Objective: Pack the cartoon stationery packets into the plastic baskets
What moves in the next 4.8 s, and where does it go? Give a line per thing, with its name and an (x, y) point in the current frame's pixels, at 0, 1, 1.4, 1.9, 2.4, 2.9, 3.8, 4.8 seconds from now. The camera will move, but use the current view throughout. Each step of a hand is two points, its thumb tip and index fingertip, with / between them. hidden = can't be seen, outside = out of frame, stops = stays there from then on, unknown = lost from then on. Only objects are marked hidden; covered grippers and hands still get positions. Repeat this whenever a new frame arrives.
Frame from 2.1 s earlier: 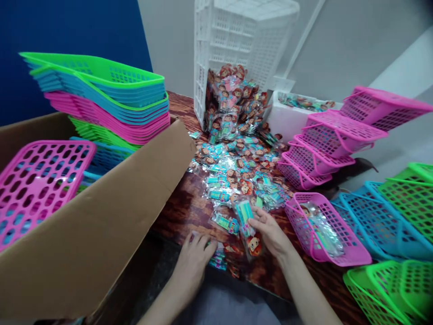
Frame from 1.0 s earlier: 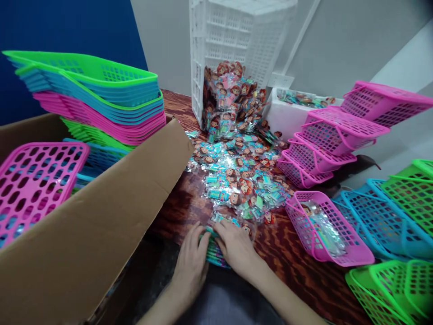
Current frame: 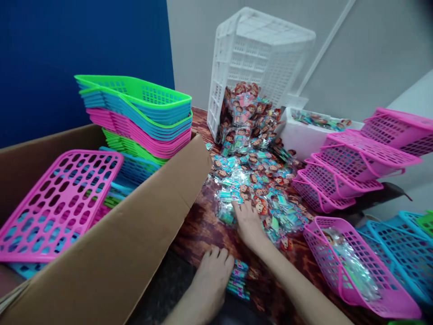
stack of cartoon stationery packets: (239, 278) (239, 278) (239, 278) (239, 278) (239, 278) (234, 274) (237, 270) (237, 270)
cartoon stationery packet: (231, 215) (226, 238) (225, 242) (237, 234) (252, 233) (239, 251) hidden hidden
cartoon stationery packet: hidden hidden hidden hidden hidden hidden (239, 209) (238, 229)
left hand: (220, 286)/(231, 265) (213, 275)/(227, 259) (205, 279)/(219, 253) (204, 275)/(222, 253) (211, 272)/(227, 253) (224, 264)/(233, 242) (220, 281)/(232, 251) (220, 280)/(232, 250)
right hand: (243, 220)/(236, 213) (238, 239)/(221, 224) (239, 248)/(224, 228) (238, 236)/(235, 227) (254, 229)/(247, 220) (233, 239)/(233, 240) (243, 211)/(244, 208) (247, 234)/(237, 222)

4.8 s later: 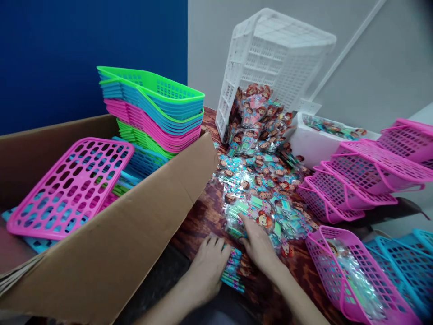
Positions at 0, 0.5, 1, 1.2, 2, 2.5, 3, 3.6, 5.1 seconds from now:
cartoon stationery packet: (238, 229) (241, 216) (238, 242) (239, 245) (274, 246) (260, 227) (252, 227) (235, 253) hidden
left hand: (216, 277)/(231, 250) (218, 277)/(231, 251) (217, 279)/(230, 253) (217, 278)/(229, 254) (216, 277)/(232, 252) (216, 276)/(233, 253) (217, 276)/(230, 257) (221, 279)/(235, 261) (220, 285)/(238, 257)
right hand: (247, 236)/(238, 222) (251, 223)/(244, 219) (250, 251)/(238, 242) (250, 254)/(242, 249) (273, 237)/(269, 234) (261, 221)/(258, 217) (252, 216)/(251, 217) (235, 253)/(232, 256) (242, 242)/(236, 213)

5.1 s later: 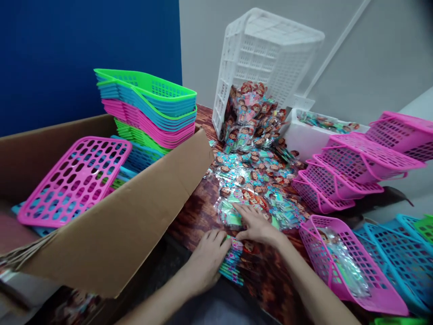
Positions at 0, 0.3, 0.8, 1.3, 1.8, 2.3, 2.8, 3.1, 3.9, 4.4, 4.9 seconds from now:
cartoon stationery packet: (235, 219) (233, 221) (231, 224) (232, 229) (238, 227) (262, 220) (232, 236) (233, 238) hidden hidden hidden
left hand: (215, 271)/(232, 245) (214, 271)/(231, 245) (214, 272)/(231, 245) (215, 271)/(231, 245) (212, 273)/(231, 245) (213, 272)/(232, 243) (212, 270)/(232, 242) (215, 269)/(232, 245) (225, 272)/(233, 246) stops
right hand: (236, 233)/(230, 206) (238, 224)/(233, 210) (235, 227)/(229, 221) (236, 233)/(227, 220) (241, 227)/(240, 230) (264, 212)/(259, 212) (235, 226)/(234, 231) (233, 230)/(234, 238) (238, 203)/(239, 202) (234, 202)/(233, 201) (234, 201)/(232, 197)

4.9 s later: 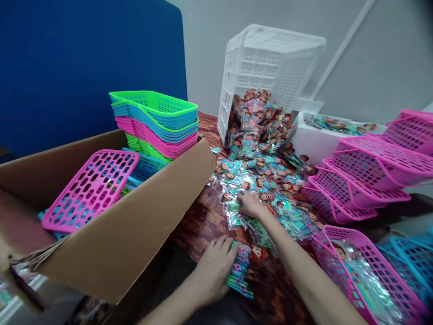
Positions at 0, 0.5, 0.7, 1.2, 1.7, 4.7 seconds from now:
stack of cartoon stationery packets: (241, 268) (241, 268) (241, 268) (241, 268) (239, 268) (233, 253)
cartoon stationery packet: (238, 204) (253, 214) (239, 207) (238, 221) (237, 237) hidden
left hand: (231, 283)/(240, 247) (228, 283)/(239, 247) (228, 282)/(239, 247) (226, 283)/(239, 247) (224, 281)/(239, 251) (228, 247)/(223, 237)
right hand: (241, 209)/(239, 205) (254, 218)/(257, 218) (238, 209)/(241, 208) (242, 226)/(234, 214) (243, 239)/(234, 235) (244, 254)/(253, 239)

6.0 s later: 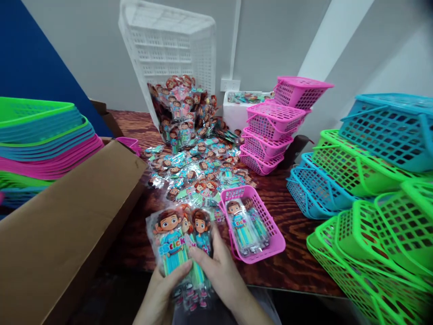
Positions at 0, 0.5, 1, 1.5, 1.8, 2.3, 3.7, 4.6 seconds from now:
stack of cartoon stationery packets: (184, 253) (225, 242) (254, 204) (265, 224) (256, 220) (249, 226) (246, 226) (244, 225)
left hand: (196, 259)/(191, 242) (232, 251)/(226, 234) (244, 215)/(247, 196) (248, 214)/(264, 213) (244, 210)/(258, 213) (247, 217)/(256, 210) (245, 225)/(240, 217) (224, 235)/(231, 219)
right hand: (194, 247)/(204, 214) (238, 233)/(248, 208) (307, 228)/(301, 210) unknown

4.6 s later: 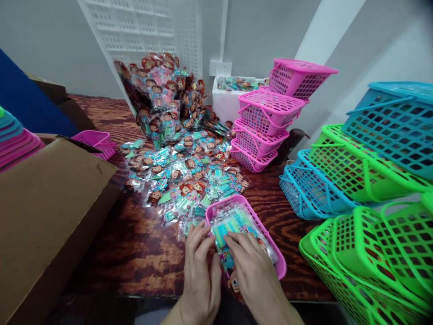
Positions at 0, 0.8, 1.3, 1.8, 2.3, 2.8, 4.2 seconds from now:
stack of cartoon stationery packets: (235, 242) (243, 250) (244, 249) (239, 246) (244, 260) (241, 244) (251, 244)
pink plastic basket: (245, 242) (238, 242) (240, 248) (242, 250) (239, 248) (242, 249) (257, 253)
left hand: (211, 255)/(219, 238) (247, 278)/(246, 256) (244, 264)/(236, 248) (256, 279)/(240, 257) (251, 279)/(246, 248) (251, 274)/(246, 243) (214, 246)/(220, 230)
right hand: (238, 251)/(223, 236) (253, 236)/(244, 223) (256, 255)/(244, 234) (237, 226)/(228, 221) (223, 223)/(219, 222) (261, 253)/(241, 232) (254, 258)/(250, 235)

